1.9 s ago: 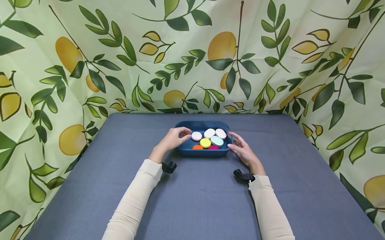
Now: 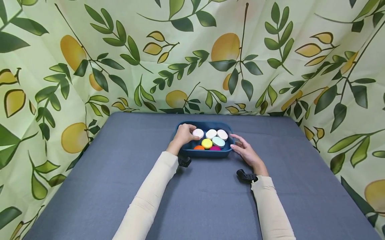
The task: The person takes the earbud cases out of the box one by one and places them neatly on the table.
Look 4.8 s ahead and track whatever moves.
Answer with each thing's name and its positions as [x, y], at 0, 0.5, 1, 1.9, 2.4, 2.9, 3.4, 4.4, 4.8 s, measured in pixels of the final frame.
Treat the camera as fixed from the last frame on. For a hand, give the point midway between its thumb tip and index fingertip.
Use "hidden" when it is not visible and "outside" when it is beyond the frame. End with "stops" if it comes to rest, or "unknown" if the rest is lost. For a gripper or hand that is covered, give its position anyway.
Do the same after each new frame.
pale pink round earbud case: [198, 134] [204, 140] [215, 158] [223, 175] stops
left hand: [200, 134] [207, 141] [217, 160] [227, 177] [226, 175] [218, 158] [207, 145] [201, 148] [199, 146]

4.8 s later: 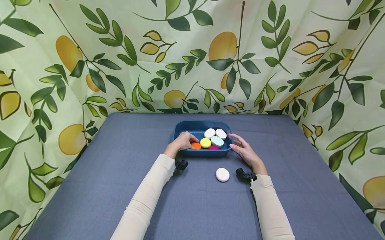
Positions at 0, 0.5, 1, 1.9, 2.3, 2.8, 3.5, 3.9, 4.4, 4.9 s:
orange round earbud case: [196, 146] [196, 143] [199, 142] [208, 167] [209, 172] stops
left hand: [198, 146] [200, 144] [203, 143] [213, 169] [213, 174] [214, 176] [213, 162] [209, 146] [208, 139] [208, 140]

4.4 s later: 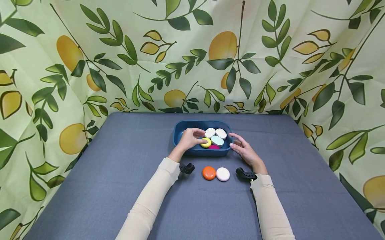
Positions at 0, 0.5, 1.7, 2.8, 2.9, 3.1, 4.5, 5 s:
yellow round earbud case: [206, 143] [206, 142] [206, 140] [207, 141] [207, 143] [205, 146] [196, 171] [196, 173]
left hand: [208, 138] [208, 140] [209, 140] [209, 142] [208, 144] [207, 147] [199, 173] [197, 175]

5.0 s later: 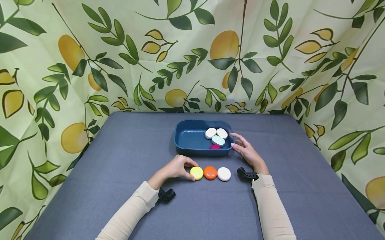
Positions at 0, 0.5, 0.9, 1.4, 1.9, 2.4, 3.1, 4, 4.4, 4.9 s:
left hand: [198, 175] [198, 174] [199, 166] [204, 149] [212, 144] [216, 147] [214, 148] stops

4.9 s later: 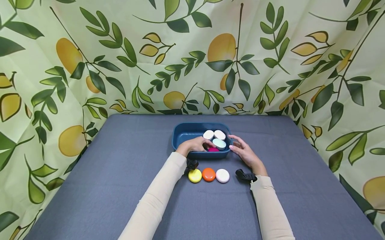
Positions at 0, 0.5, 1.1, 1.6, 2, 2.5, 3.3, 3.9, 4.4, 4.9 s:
magenta round earbud case: [213, 149] [214, 150] [213, 149] [208, 145] [204, 146] [196, 159] [180, 174] stops
left hand: [213, 151] [215, 151] [214, 150] [210, 145] [205, 147] [197, 160] [181, 175] [182, 176] [182, 171] [193, 159]

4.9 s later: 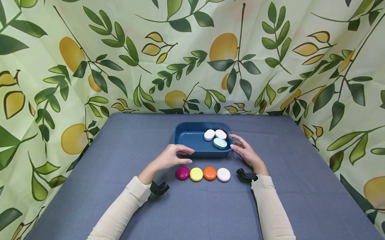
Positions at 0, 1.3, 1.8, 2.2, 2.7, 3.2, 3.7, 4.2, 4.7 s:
light blue oval earbud case: [220, 143] [220, 143] [221, 143] [221, 143] [222, 142] [221, 142] [221, 151] [224, 171] [225, 187]
left hand: [195, 158] [221, 139] [222, 143] [222, 144] [223, 142] [222, 143] [222, 153] [225, 174] [225, 189]

